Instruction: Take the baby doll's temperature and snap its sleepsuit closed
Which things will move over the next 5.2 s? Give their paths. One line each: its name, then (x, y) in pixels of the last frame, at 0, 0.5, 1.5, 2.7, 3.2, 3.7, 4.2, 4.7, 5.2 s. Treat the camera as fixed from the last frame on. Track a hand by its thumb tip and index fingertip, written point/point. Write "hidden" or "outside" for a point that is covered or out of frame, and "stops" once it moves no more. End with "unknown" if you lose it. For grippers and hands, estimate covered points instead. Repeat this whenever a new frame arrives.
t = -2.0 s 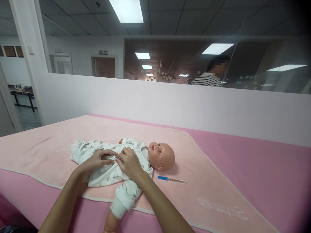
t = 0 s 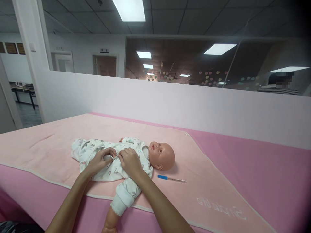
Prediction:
glass thermometer with blue tip: (172, 179) (172, 179) (172, 179) (170, 179) (170, 177) (171, 178) (217, 113) (167, 137) (167, 140)
white patterned doll sleepsuit: (115, 168) (115, 168) (115, 168) (120, 161) (120, 161) (120, 161) (125, 164) (122, 165) (122, 164)
left hand: (112, 159)/(116, 156) (112, 157)/(115, 156) (115, 154)/(117, 153) (126, 160)/(122, 107) unknown
right hand: (119, 156)/(119, 156) (118, 157)/(119, 156) (120, 154)/(120, 155) (176, 175)/(172, 173) (178, 180)/(175, 178) (180, 179)/(180, 184) (207, 111)/(213, 128) (178, 124)/(196, 134) (176, 122)/(190, 138)

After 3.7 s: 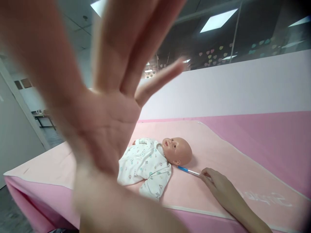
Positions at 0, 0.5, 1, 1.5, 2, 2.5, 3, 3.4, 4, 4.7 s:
glass thermometer with blue tip: (192, 173) (227, 95) (176, 133) (177, 137) (182, 168) (186, 174) (189, 175) stops
left hand: (147, 138)/(146, 93) (159, 146)/(158, 150) (157, 151)/(157, 148) (157, 150)/(156, 147) (156, 152)/(157, 148) (156, 151)/(156, 148) (153, 150)/(154, 146) (152, 147)/(152, 145) stops
right hand: (202, 172)/(203, 178) (215, 95)/(226, 113) (186, 116)/(208, 123) (183, 115)/(203, 128) (192, 155)/(205, 170) (196, 165)/(200, 167) (155, 147)/(156, 152) (152, 153)/(147, 147) (153, 150)/(146, 145) (153, 146)/(150, 140)

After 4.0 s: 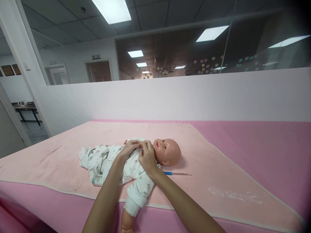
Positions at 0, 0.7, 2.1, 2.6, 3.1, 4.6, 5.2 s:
white patterned doll sleepsuit: (129, 166) (130, 166) (122, 169) (122, 169) (122, 169) (119, 170) (122, 166)
left hand: (143, 146)/(144, 145) (143, 146)/(144, 143) (129, 152)/(131, 147) (128, 153)/(127, 151) (128, 152)/(129, 149) (121, 154)/(121, 153) (134, 147)/(134, 149)
right hand: (144, 150)/(138, 145) (145, 146)/(142, 140) (130, 154)/(129, 155) (130, 152)/(129, 148) (130, 153)/(131, 154) (122, 156)/(122, 155) (144, 167)/(140, 167)

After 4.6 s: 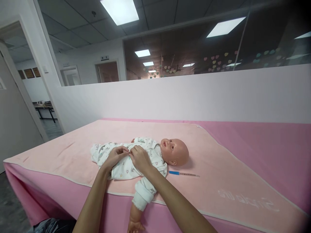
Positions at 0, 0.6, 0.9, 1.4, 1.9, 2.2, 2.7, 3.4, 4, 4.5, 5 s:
glass thermometer with blue tip: (184, 174) (184, 174) (184, 175) (159, 141) (155, 138) hidden hidden hidden hidden hidden hidden
white patterned doll sleepsuit: (127, 167) (130, 164) (134, 164) (134, 161) (135, 161) (135, 160) (136, 164) stops
left hand: (129, 152)/(129, 152) (142, 146)/(141, 148) (151, 151)/(153, 149) (147, 134)/(146, 140) (142, 140)/(147, 135) (142, 140)/(145, 137) (142, 143)/(144, 141) (142, 143)/(146, 142) (141, 142)/(142, 143) (140, 142)/(143, 142) (140, 141)/(143, 140)
right hand: (130, 154)/(130, 153) (151, 165)/(148, 165) (195, 177)/(191, 177) (168, 141)/(167, 144) (156, 142)/(158, 140) (156, 139)/(154, 140) (145, 144)/(147, 140) (164, 145)/(161, 149) (178, 137)/(174, 140) (191, 137)/(188, 135) (183, 136)/(180, 137)

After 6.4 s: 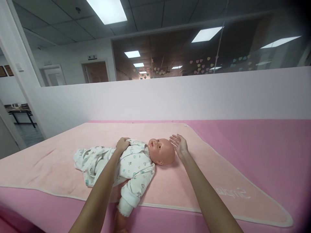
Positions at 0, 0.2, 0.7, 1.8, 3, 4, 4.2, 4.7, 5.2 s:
left hand: (129, 143)/(132, 140) (129, 143)/(132, 140) (129, 143)/(132, 140) (129, 143)/(132, 141) (128, 143)/(132, 141) (133, 141)/(135, 139) (143, 153)/(143, 148) (133, 137)/(135, 136) (135, 137)/(136, 136)
right hand: (177, 134)/(172, 135) (176, 134)/(171, 134) (171, 138)/(169, 139) (166, 138)/(162, 143) (167, 137)/(164, 140) (170, 134)/(166, 136) (165, 133)/(163, 136) (142, 147)/(142, 149) (132, 140)/(134, 139)

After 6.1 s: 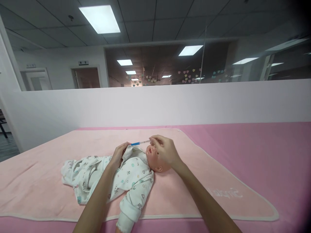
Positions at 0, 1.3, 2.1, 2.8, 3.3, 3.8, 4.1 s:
glass thermometer with blue tip: (142, 142) (168, 181) (172, 182) stops
left hand: (129, 143)/(132, 144) (133, 148)/(135, 146) (135, 153)/(137, 151) (134, 152)/(131, 160) (135, 159)/(138, 157) (135, 156)/(137, 156) (135, 159)/(135, 154)
right hand: (153, 139)/(149, 141) (175, 172)/(174, 177) (136, 158)/(132, 157) (137, 159)/(131, 155) (137, 158)/(132, 156) (138, 156)/(134, 153) (138, 156)/(134, 152)

